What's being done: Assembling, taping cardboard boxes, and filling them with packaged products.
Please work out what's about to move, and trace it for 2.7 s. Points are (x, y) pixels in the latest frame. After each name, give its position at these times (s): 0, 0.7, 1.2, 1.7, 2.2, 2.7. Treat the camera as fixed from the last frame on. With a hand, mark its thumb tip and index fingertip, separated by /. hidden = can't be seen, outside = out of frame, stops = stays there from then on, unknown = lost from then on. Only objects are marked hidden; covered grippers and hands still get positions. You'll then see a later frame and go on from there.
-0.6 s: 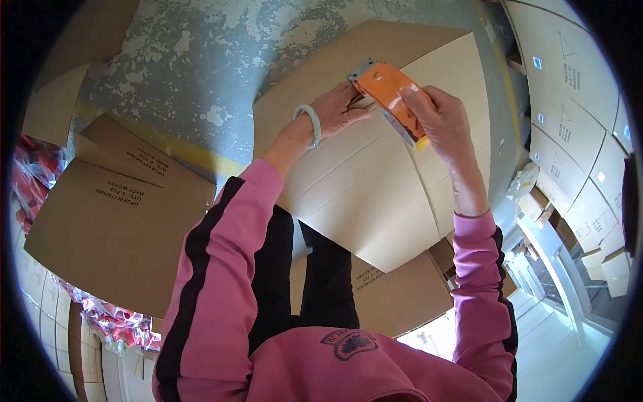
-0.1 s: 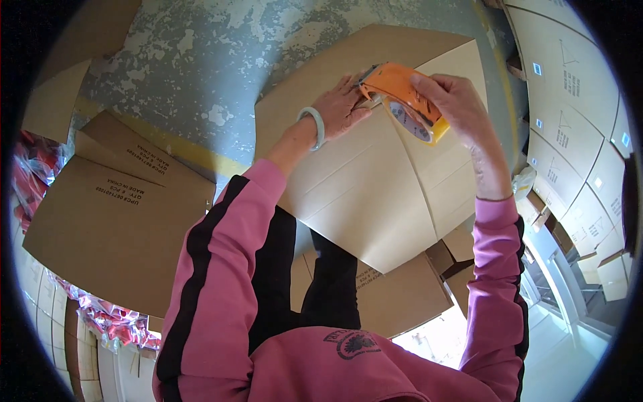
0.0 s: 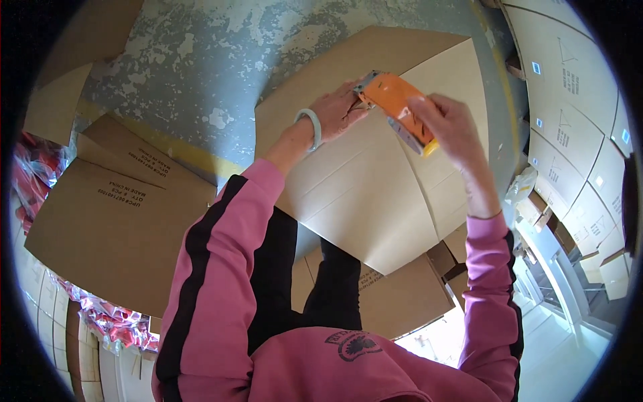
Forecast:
orange tape dispenser: (399, 108) (408, 170) (331, 114) (329, 109) (406, 192) (426, 218)
large brown cardboard box: (377, 154) (336, 121) (277, 85) (272, 77) (255, 85) (244, 81)
left hand: (367, 113)/(368, 91) (232, 33)/(238, 8) outside outside (105, 22)/(110, 6) (108, 18)/outside
right hand: (414, 101)/(421, 121) (423, 182)/(426, 189) (337, 126)/(346, 122) (341, 122)/(341, 115) (421, 211)/(423, 205) (439, 229)/(441, 227)

